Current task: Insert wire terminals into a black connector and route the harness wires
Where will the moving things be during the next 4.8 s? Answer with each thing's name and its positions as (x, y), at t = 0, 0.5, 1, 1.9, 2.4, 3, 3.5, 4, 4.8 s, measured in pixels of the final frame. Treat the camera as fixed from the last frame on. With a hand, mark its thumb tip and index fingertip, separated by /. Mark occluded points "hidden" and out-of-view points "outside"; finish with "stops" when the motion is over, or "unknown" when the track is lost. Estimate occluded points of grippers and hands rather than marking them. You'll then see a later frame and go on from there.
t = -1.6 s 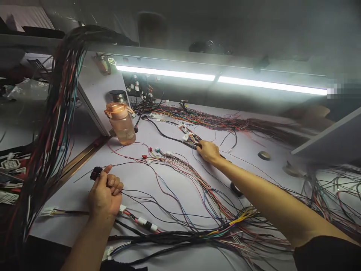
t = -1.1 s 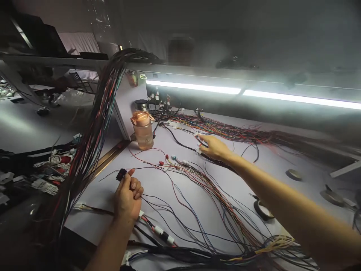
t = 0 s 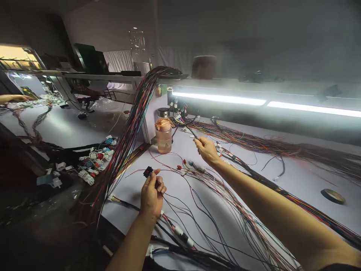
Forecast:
black connector with thin wires: (148, 172) (140, 174) (147, 174) (147, 176) (148, 176) (145, 176) (145, 176) (152, 172) (149, 173)
black taped harness branch with plug: (196, 137) (182, 177) (176, 186) (177, 190) (178, 190) (177, 190) (177, 190) (185, 183) (184, 185)
left hand: (158, 171)/(159, 171) (145, 170)/(153, 175) (156, 170)/(159, 176) (157, 172)/(161, 176) (156, 171)/(162, 176) (157, 171)/(162, 176) (156, 172)/(164, 176) (147, 171)/(167, 170) (162, 171)/(165, 168)
right hand: (195, 140)/(194, 145) (191, 179)/(189, 179) (174, 188)/(172, 183) (176, 192)/(174, 187) (177, 193)/(175, 188) (177, 194)/(176, 188) (177, 193)/(176, 189) (185, 186)/(182, 182) (182, 186)/(179, 187)

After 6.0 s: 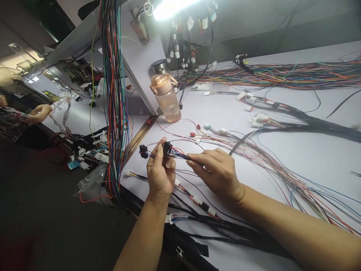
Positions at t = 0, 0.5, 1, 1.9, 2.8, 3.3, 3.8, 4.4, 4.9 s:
black connector with thin wires: (144, 151) (140, 153) (144, 151) (139, 154) (143, 154) (143, 154) (133, 167) (139, 174) (141, 171)
black taped harness branch with plug: (192, 159) (191, 159) (193, 157) (193, 158) (192, 159) (192, 159) (195, 144) (182, 118) (184, 121)
left hand: (162, 145)/(164, 140) (160, 145)/(162, 142) (164, 146)/(164, 138) (160, 146)/(161, 141) (163, 146)/(163, 141) (162, 146)/(163, 141) (144, 155)/(155, 151) (153, 167)/(157, 163) (154, 165)/(159, 162)
right hand: (190, 161)/(188, 157) (190, 161)/(189, 157) (190, 161)/(188, 156) (190, 161)/(188, 157) (189, 162)/(187, 158) (189, 162)/(187, 157) (190, 147)/(187, 144) (173, 115)/(175, 118) (180, 115)/(180, 114)

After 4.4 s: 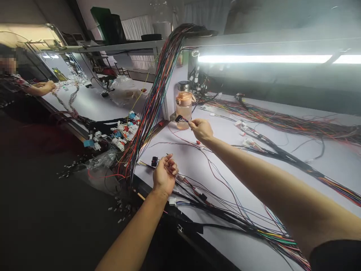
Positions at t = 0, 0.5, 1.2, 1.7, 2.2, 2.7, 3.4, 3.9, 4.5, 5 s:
black connector with thin wires: (155, 161) (156, 159) (159, 158) (159, 157) (162, 155) (163, 155) (162, 155) (167, 154) (163, 152) (157, 156)
black taped harness branch with plug: (195, 126) (195, 130) (199, 136) stops
left hand: (166, 158)/(171, 156) (167, 157)/(173, 155) (169, 157)/(174, 154) (170, 157)/(176, 153) (173, 156)/(179, 153) (174, 156)/(180, 153) (181, 157)/(179, 154) (185, 154)/(183, 155) (171, 154)/(173, 149) (166, 149)/(171, 148)
right hand: (189, 122)/(189, 125) (194, 124)/(192, 123) (214, 159)/(213, 161) (197, 176)/(201, 181) (226, 154)/(223, 154) (214, 148)/(215, 150) (218, 192)/(222, 196) (213, 194)/(216, 196) (221, 199)/(224, 201) (329, 222)/(310, 204)

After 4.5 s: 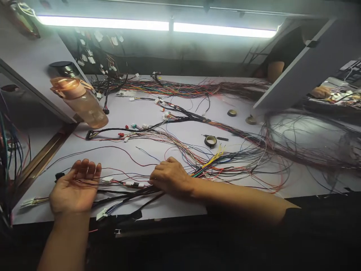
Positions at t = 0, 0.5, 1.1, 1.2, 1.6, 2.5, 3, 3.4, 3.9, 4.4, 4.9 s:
black connector with thin wires: (60, 177) (53, 186) (52, 187) (53, 187) (55, 167) (40, 180) (41, 178) (39, 179) (39, 179) (57, 168) (87, 155)
thin red wire with terminal: hidden hidden hidden hidden (127, 170) (114, 178) (114, 178) (112, 177) (113, 179) (116, 177) (126, 174)
left hand: (78, 171)/(78, 165) (71, 168)/(75, 165) (74, 167)/(77, 164) (76, 168)/(78, 164) (95, 158)/(98, 152) (77, 159)/(85, 161) (78, 159)/(85, 160) (78, 160)/(85, 161) (79, 160)/(85, 162) (91, 159)/(100, 168) (111, 163)/(113, 171)
right hand: (149, 182)/(155, 181) (202, 155)/(195, 149) (224, 176)/(218, 168) (219, 173)/(213, 164) (105, 154)/(104, 154) (91, 164)/(92, 166) (92, 160)/(93, 163) (91, 162)/(92, 164) (91, 162)/(93, 166) (92, 158)/(93, 161) (92, 153)/(97, 158)

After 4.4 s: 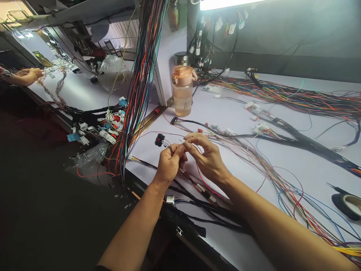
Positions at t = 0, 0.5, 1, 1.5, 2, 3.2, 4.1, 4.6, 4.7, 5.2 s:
black connector with thin wires: (160, 140) (180, 139) (177, 141) (172, 141) (176, 142) (182, 143) (159, 137) (162, 137) (163, 138) (171, 141)
thin red wire with terminal: (202, 176) (210, 177) (207, 178) (202, 179) (203, 180) (200, 179) (175, 172) (180, 170) (182, 167) (191, 166)
long thin pink-red wire: (172, 133) (172, 133) (172, 133) (172, 133) (172, 133) (172, 133) (167, 125) (198, 148) stops
left hand: (184, 144)/(185, 155) (196, 157)/(194, 165) (173, 139)/(177, 136) (164, 135)/(172, 138) (169, 137)/(175, 138) (179, 143)/(179, 139) (149, 136)/(159, 133) (154, 136)/(161, 137) (156, 136)/(162, 137) (166, 136)/(169, 139)
right hand: (187, 145)/(185, 147) (187, 140)/(186, 144) (187, 141)/(185, 145) (184, 145)/(183, 151) (185, 143)/(185, 151) (187, 143)/(185, 148) (152, 110)/(156, 115) (203, 120)/(204, 125) (228, 130)/(226, 137) (228, 132)/(223, 137)

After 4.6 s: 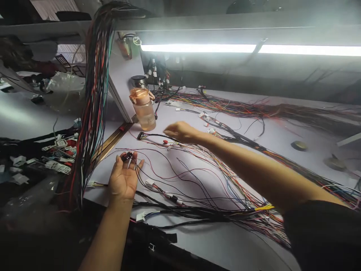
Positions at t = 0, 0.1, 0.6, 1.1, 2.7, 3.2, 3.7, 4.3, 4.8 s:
black connector with thin wires: (126, 157) (127, 157) (136, 158) (137, 157) (139, 162) (142, 163) (136, 160) (122, 163) (128, 161)
thin red wire with terminal: (148, 185) (150, 182) (158, 178) (161, 177) (161, 181) (164, 181) (159, 180) (153, 186) (148, 193)
long thin pink-red wire: (166, 158) (166, 158) (166, 158) (166, 158) (166, 158) (166, 158) (166, 158) (141, 155) (162, 155)
left hand: (118, 157)/(124, 156) (119, 156)/(125, 156) (130, 155)/(133, 157) (130, 154)/(134, 156) (130, 157)/(136, 158) (135, 157)/(141, 158) (129, 156)/(134, 157) (118, 163)/(120, 162) (122, 160)/(126, 157)
right hand: (163, 134)/(165, 139) (183, 140)/(184, 146) (185, 141)/(184, 145) (187, 171)/(184, 170) unknown

